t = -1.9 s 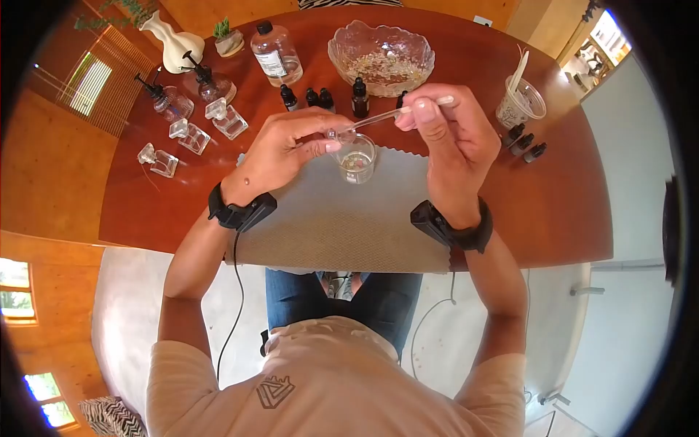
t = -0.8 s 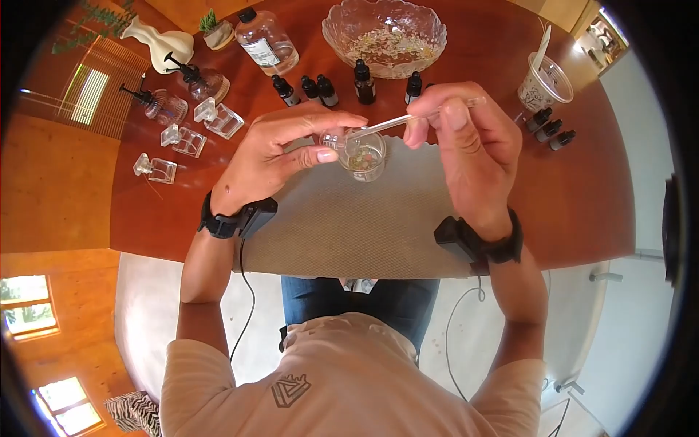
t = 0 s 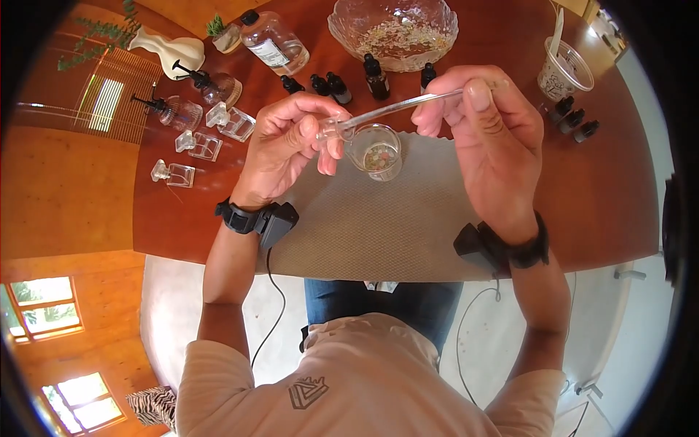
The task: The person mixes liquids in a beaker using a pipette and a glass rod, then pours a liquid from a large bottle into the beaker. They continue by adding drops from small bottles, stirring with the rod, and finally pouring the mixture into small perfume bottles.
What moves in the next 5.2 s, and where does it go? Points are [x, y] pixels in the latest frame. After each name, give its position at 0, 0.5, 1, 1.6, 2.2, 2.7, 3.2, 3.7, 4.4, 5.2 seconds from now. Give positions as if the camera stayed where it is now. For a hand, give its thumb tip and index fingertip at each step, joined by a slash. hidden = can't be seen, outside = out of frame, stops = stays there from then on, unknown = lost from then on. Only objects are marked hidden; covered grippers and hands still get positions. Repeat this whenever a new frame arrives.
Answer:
glass stirring rod: [415, 103] [411, 101] [440, 124] [423, 129] [443, 128] [438, 112] [437, 113] [445, 122] [419, 131] [426, 128]
small clear glass vial: [331, 130] [339, 130] [342, 135] [341, 125] [360, 137] [356, 127] [350, 129] [325, 123] [313, 164] [340, 179]
left hand: [307, 119]/[343, 111] [325, 114]/[353, 118] [333, 111]/[347, 124] [338, 111]/[341, 114] [374, 123]/[365, 127] [344, 103]/[358, 121] [341, 108]/[355, 121] [302, 110]/[330, 111] [305, 179]/[323, 124] [320, 172]/[357, 178]
right hand: [482, 89]/[432, 87] [475, 78]/[432, 86] [499, 94]/[457, 101] [437, 98]/[420, 108] [475, 84]/[457, 108] [483, 86]/[455, 97] [477, 82]/[456, 105] [476, 87]/[449, 102] [454, 88]/[435, 108] [489, 88]/[449, 104]

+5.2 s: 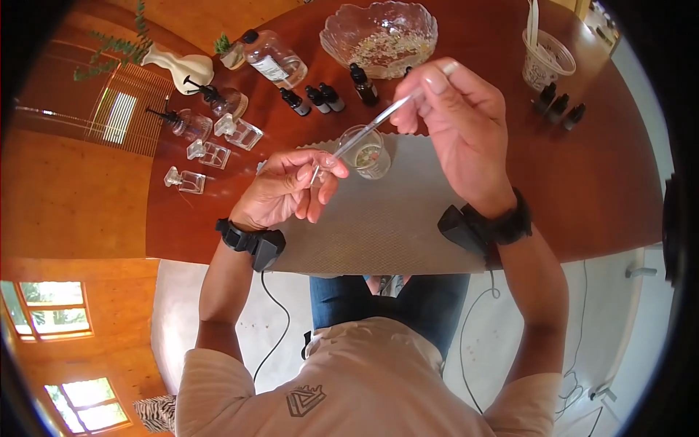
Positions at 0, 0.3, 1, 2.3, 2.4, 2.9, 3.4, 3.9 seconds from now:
glass stirring rod: [386, 115] [403, 95] [402, 94] [364, 133] [363, 134] [362, 144] stops
small clear glass vial: [324, 172] [329, 164] [335, 126] [328, 131] [334, 126] [347, 124] stops
left hand: [305, 164]/[342, 172] [316, 152]/[345, 174] [341, 127]/[342, 110] [331, 134]/[333, 120] [336, 132]/[338, 116] [350, 133]/[352, 115] [337, 130]/[340, 106] [337, 132]/[339, 107]
right hand: [436, 72]/[405, 92] [447, 62]/[416, 75] [433, 61]/[417, 78] [357, 101]/[364, 128] [356, 104]/[364, 131] [356, 114]/[361, 139] stops

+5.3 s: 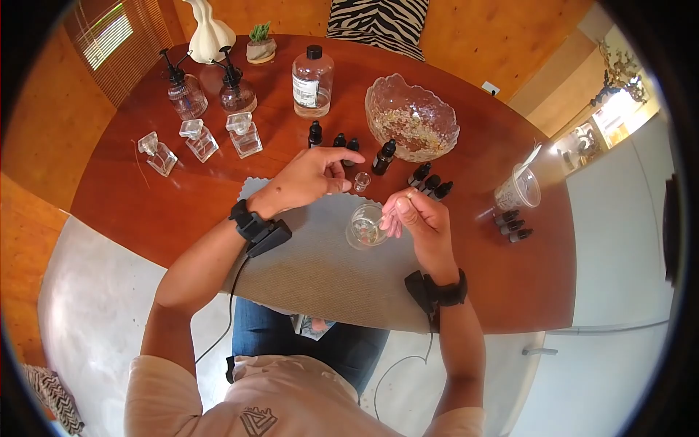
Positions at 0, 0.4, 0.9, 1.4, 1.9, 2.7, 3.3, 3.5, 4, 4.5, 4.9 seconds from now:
glass stirring rod: [384, 219] [385, 215] [387, 219] [389, 216] [388, 220] [391, 218] [397, 216] [396, 214] [396, 210] [462, 226] [525, 307]
left hand: [348, 188]/[362, 163] [358, 266]/[391, 187] [361, 254]/[390, 189] [352, 250]/[383, 194] [361, 253]/[357, 203] [360, 254]/[363, 206] [349, 256]/[367, 213] [351, 257]/[372, 214] [346, 259]/[371, 217] [329, 256]/[358, 198] [292, 186]/[311, 149]
right hand: [401, 199]/[387, 213] [400, 200]/[385, 211] [411, 201]/[395, 209] [403, 206]/[391, 212] [399, 211]/[388, 217] [406, 209]/[395, 212] [428, 193]/[413, 203] [433, 194]/[417, 202] [433, 190]/[419, 194] [521, 241]/[510, 232] [559, 284]/[556, 282]

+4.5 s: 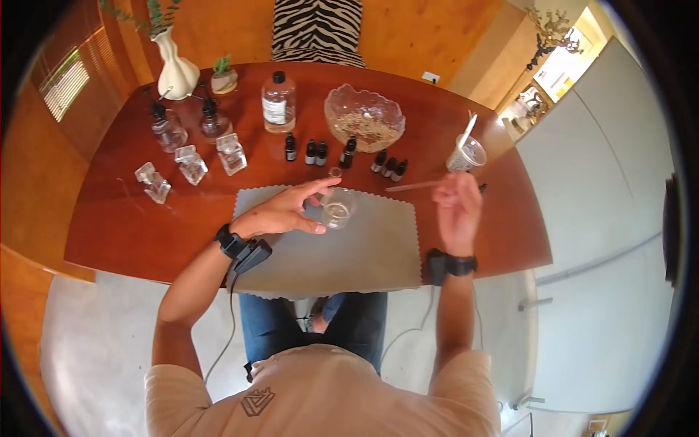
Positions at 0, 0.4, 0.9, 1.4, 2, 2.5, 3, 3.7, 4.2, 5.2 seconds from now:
glass stirring rod: [421, 186] [491, 236] [373, 177] [361, 188] stops
large clear labeled bottle: [278, 104] [278, 104] [278, 104] [278, 104] [279, 103] [263, 100] [283, 239] [283, 270] [292, 277] [294, 213]
black bottle cap: [278, 76] [278, 76] [278, 76] [278, 76] [274, 75] [235, 61] [303, 228] [294, 262] [316, 274] [395, 237]
left hand: [325, 230]/[337, 183] [287, 180]/[296, 151] [321, 234]/[337, 178] [273, 110]/[250, 76] [294, 105]/[279, 89] [277, 111]/[253, 79] [297, 269]/[275, 214] [287, 312]/[278, 241] [294, 318]/[294, 250] [296, 250]/[302, 188]
right hand: [468, 183]/[458, 179] [514, 210]/[510, 210] [390, 168]/[382, 173] [419, 192]/[408, 189] [432, 234]/[423, 237] [420, 226]/[410, 225] [314, 230]/[320, 213] [303, 265]/[289, 244] [319, 285]/[304, 270] [397, 239]/[394, 231]

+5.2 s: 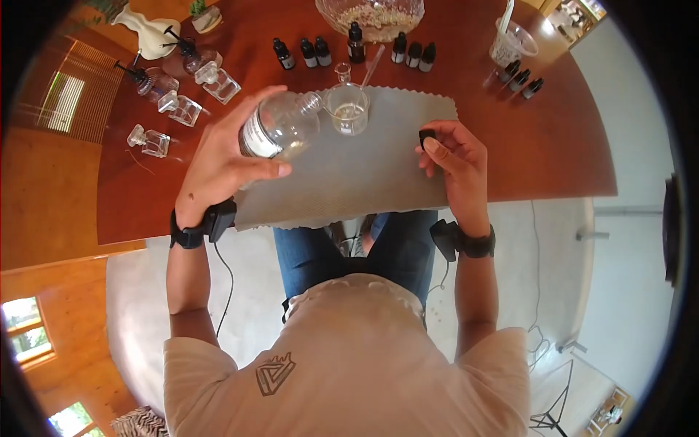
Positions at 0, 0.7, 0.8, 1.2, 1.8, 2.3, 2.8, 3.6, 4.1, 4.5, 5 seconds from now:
large clear labeled bottle: [280, 125] [288, 105] [289, 103] [288, 103] [285, 104] [288, 103] [288, 102] [293, 105] [244, 137] [235, 161] [226, 172]
black bottle cap: [427, 139] [429, 143] [429, 143] [428, 144] [427, 145] [427, 146] [428, 147] [427, 146] [374, 115] [179, 144] [157, 168]
left hand: [286, 171]/[282, 92] [280, 140]/[299, 74] [279, 138]/[301, 72] [278, 140]/[300, 72] [268, 137]/[300, 72] [271, 136]/[306, 71] [270, 134]/[305, 70] [288, 144]/[305, 72] [253, 175]/[241, 90] [226, 229]/[211, 125] [217, 240]/[186, 139]
right hand: [429, 140]/[425, 131] [428, 150]/[427, 137] [429, 150]/[427, 137] [427, 153]/[426, 139] [426, 153]/[425, 139] [426, 155]/[425, 142] [427, 155]/[428, 142] [427, 155]/[428, 142] [374, 129]/[372, 104] [175, 171]/[160, 148] [129, 202]/[144, 164]

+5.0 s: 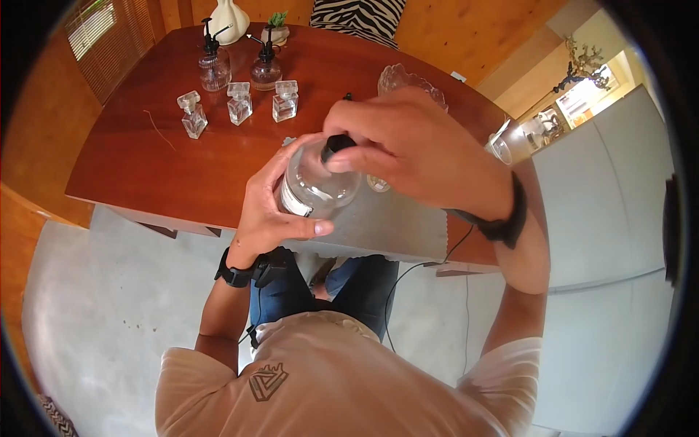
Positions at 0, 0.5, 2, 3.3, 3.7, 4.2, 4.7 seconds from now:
large clear labeled bottle: [319, 180] [319, 151] [339, 62] stops
black bottle cap: [339, 147] [322, 112] [346, 30] [358, 40] stops
left hand: [330, 227]/[315, 137] [340, 192]/[311, 112] [357, 123]/[361, 119] [388, 193]/[398, 170] [383, 191]/[393, 169] [380, 191]/[388, 169] [382, 191]/[394, 167]
right hand: [325, 156]/[352, 140] [337, 116]/[349, 108] [344, 40]/[349, 36] [424, 156]/[415, 160] stops

